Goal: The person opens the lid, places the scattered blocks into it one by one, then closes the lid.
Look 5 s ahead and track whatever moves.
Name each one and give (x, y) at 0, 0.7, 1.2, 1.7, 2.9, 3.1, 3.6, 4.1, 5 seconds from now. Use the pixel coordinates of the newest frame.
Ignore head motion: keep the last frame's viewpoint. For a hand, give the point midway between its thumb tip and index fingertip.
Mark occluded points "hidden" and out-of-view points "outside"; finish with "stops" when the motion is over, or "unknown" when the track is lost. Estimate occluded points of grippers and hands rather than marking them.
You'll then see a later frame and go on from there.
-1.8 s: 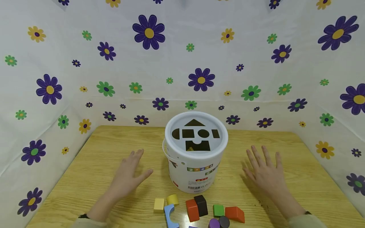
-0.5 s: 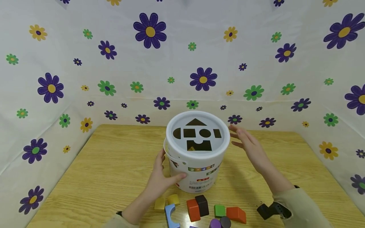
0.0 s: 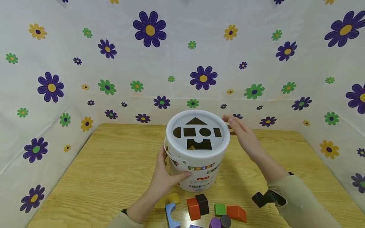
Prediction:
right hand: (226, 118) (216, 121) unknown

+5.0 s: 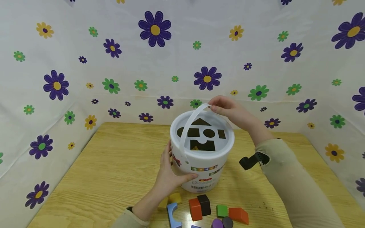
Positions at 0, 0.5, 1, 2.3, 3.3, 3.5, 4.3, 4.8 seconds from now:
white toy block bucket with handle: (201, 161) (201, 161) (201, 162) (177, 154) (136, 143) (134, 141) stops
white round lid with shape holes: (202, 134) (202, 134) (202, 134) (177, 126) (131, 120) (127, 118) stops
right hand: (210, 107) (206, 107) (205, 108) (183, 97) (135, 92) (133, 93) (126, 95) (111, 105)

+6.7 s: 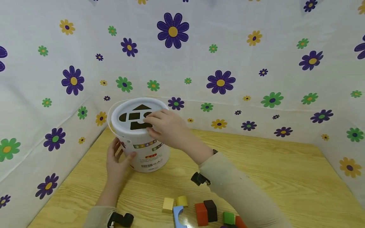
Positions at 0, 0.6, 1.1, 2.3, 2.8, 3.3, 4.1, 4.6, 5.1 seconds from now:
white round lid with shape holes: (140, 116) (141, 116) (140, 116) (140, 116) (140, 115) (141, 110) (158, 101) (212, 124) (250, 148)
left hand: (129, 143) (123, 137) (126, 128) (129, 128) (129, 127) (127, 127) (126, 124) stops
right hand: (147, 126) (157, 128) (157, 128) (156, 124) (156, 122) (157, 122) (175, 122) (219, 151) (251, 173)

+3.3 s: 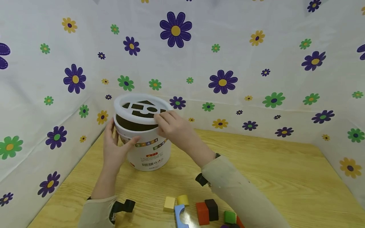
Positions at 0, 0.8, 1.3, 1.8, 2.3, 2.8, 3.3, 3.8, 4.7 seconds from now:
white round lid with shape holes: (144, 109) (161, 101) (214, 124) (253, 147) (271, 161) (282, 161) (300, 154) (292, 161) (281, 170)
right hand: (159, 121) (177, 122) (221, 151) (253, 173) (267, 182) (276, 177) (313, 163) unknown

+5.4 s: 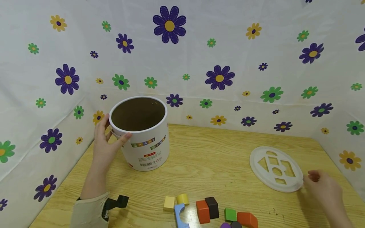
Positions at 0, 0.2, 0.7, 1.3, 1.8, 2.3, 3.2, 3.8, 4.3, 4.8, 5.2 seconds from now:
dark brown wooden block: (212, 207) (212, 207) (212, 207) (212, 207) (212, 207) (212, 206) (212, 203) (212, 192) (200, 163) (179, 133) (157, 110)

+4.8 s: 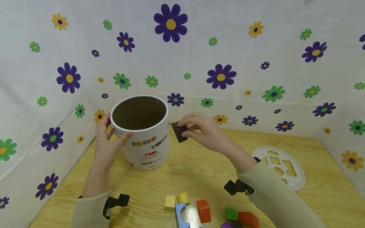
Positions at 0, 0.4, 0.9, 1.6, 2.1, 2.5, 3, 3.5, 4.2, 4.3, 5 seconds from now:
dark brown wooden block: (180, 132) (158, 109) (149, 118) hidden hidden hidden hidden hidden hidden hidden hidden
yellow wooden cube: (170, 203) (170, 203) (170, 203) (170, 203) (170, 203) (170, 203) (170, 203) (170, 203) (170, 203) (169, 202) (169, 189)
right hand: (182, 131) (159, 112) (150, 120) (151, 120) (154, 123) (165, 153) (168, 193) (168, 202) (169, 202) (169, 200) (169, 185)

